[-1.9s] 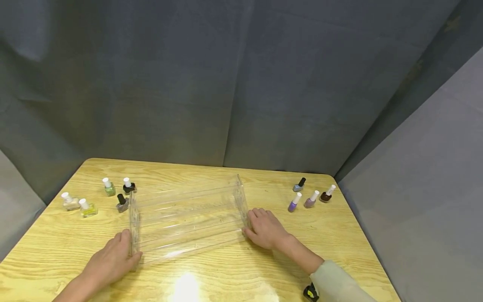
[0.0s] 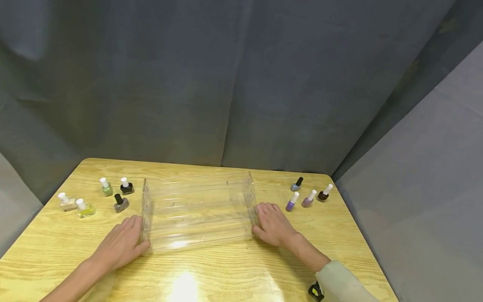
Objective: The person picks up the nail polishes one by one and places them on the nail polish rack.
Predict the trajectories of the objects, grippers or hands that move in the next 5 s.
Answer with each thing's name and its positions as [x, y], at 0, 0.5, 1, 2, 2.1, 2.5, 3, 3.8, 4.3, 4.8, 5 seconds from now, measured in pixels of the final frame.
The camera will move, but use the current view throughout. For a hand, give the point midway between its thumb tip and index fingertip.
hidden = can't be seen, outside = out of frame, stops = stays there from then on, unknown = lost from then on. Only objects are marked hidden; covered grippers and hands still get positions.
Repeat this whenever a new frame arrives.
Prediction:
clear acrylic nail polish rack: [199, 213] [203, 209] [207, 204] [211, 193] [211, 192] [213, 187] [214, 185] stops
left hand: [155, 233] [160, 229] [163, 221] [170, 207] [170, 206] [171, 201] [175, 199] stops
right hand: [263, 219] [266, 219] [268, 216] [268, 208] [268, 207] [268, 203] [269, 201] [269, 201] [269, 196] [289, 193] [301, 198]

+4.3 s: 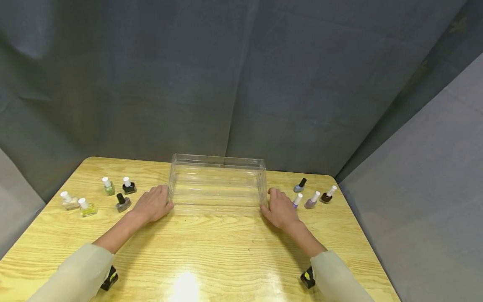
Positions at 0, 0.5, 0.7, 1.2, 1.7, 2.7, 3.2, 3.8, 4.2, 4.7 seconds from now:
purple nail polish with white cap: [297, 201] [297, 201] [297, 201] [297, 201] [297, 202] [298, 199] [286, 185] [259, 172] [245, 167] [224, 158]
right hand: [272, 197] [293, 194] [305, 200] [303, 201] [301, 198] [304, 193] [293, 179] [266, 168] [252, 161] [233, 153]

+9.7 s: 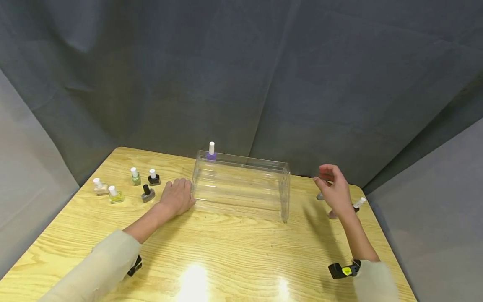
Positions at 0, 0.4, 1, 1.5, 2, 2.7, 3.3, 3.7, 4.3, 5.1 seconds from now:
mauve nail polish with white cap: [334, 214] [334, 214] [334, 214] [337, 211] [338, 212] [328, 198] [293, 177] [273, 165] [253, 156] [245, 156]
right hand: [322, 172] [344, 187] [345, 203] [342, 206] [345, 209] [333, 194] [299, 175] [281, 162] [262, 154] [252, 154]

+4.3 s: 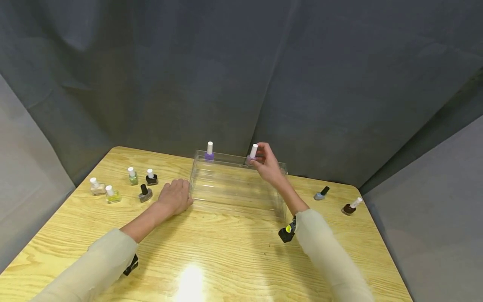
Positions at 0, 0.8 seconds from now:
right hand: [260, 154] [250, 154]

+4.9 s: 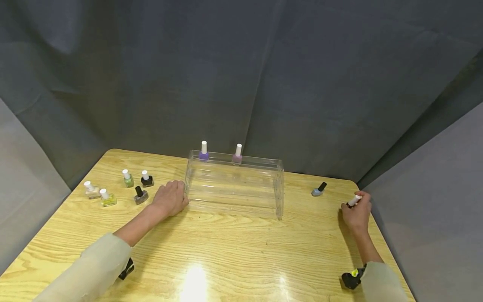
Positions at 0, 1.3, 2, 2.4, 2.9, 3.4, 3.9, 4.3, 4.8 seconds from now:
dark burgundy nail polish with white cap: [352, 203] [320, 167] [288, 154] [277, 153] [272, 157] stops
right hand: [355, 197] [324, 165] [293, 152] [283, 151] [278, 155] [278, 155] [280, 154] [294, 154] [321, 166]

